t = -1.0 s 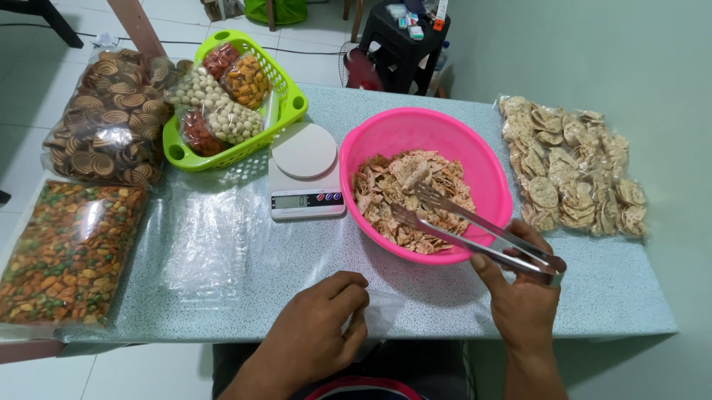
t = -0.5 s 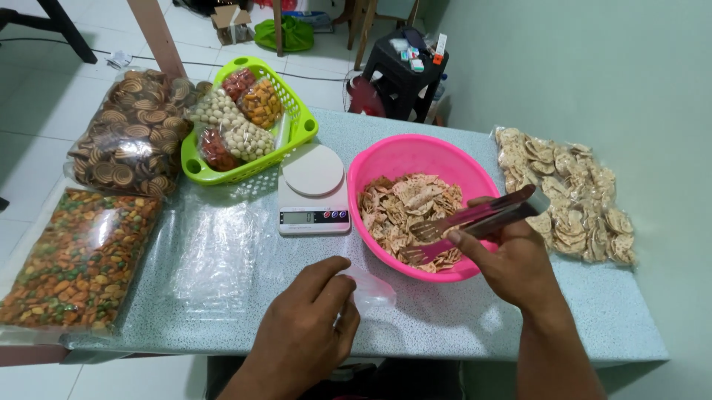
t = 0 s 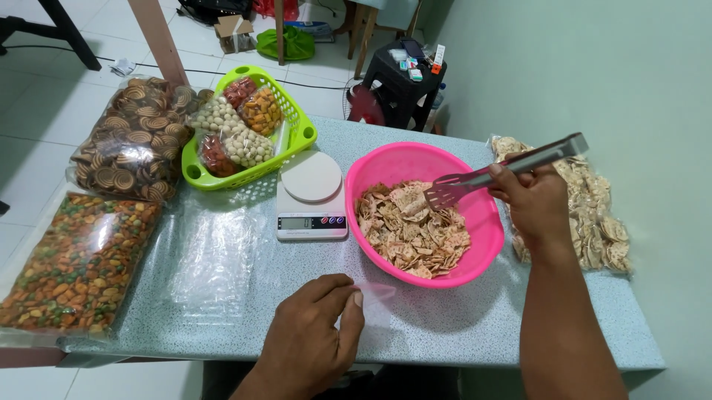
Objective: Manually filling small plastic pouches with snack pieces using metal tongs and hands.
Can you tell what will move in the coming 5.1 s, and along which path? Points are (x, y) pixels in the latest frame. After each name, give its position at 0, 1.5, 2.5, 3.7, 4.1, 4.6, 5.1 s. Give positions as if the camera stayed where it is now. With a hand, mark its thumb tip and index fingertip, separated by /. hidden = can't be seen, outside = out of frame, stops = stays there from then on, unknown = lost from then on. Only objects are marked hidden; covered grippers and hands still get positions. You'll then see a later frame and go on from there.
metal tongs: (506, 170) (546, 196) (477, 216) (492, 173) (499, 160) (476, 167) (489, 168)
small clear plastic pouch: (372, 296) (381, 285) (419, 296) (386, 290) (373, 291) (364, 295) (360, 293)
small tan chip: hidden (423, 227) (418, 293) hidden hidden hidden hidden
round tan chip: hidden hidden (407, 205) (407, 205) (407, 205) (400, 218) (394, 217)
left hand: (358, 298)/(361, 292) (365, 291)/(375, 266) (403, 296)/(405, 259) (385, 290)/(378, 251) (367, 289)/(360, 254) (353, 289)/(353, 267) (352, 289)/(349, 266)
right hand: (494, 168)/(500, 164) (518, 207)/(529, 183) (452, 269)/(473, 215) (458, 201)/(478, 169) (487, 153)/(499, 153) (467, 160)/(474, 161) (480, 161)/(487, 160)

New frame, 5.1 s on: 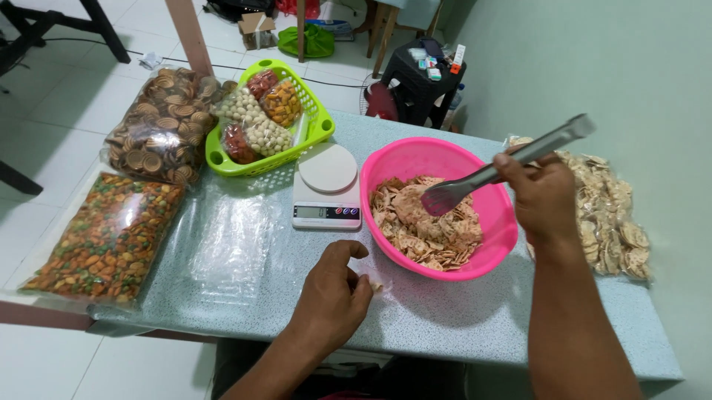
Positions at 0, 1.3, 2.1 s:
metal tongs: (508, 164) (501, 285) (501, 279)
small clear plastic pouch: (374, 282) (375, 293) (380, 297)
round tan chip: (413, 204) (380, 286) (384, 294)
left hand: (366, 278)/(364, 256) (362, 272)/(366, 255) (377, 285)/(387, 273)
right hand: (500, 158)/(506, 157) (477, 286)/(491, 274) (487, 273)/(502, 265)

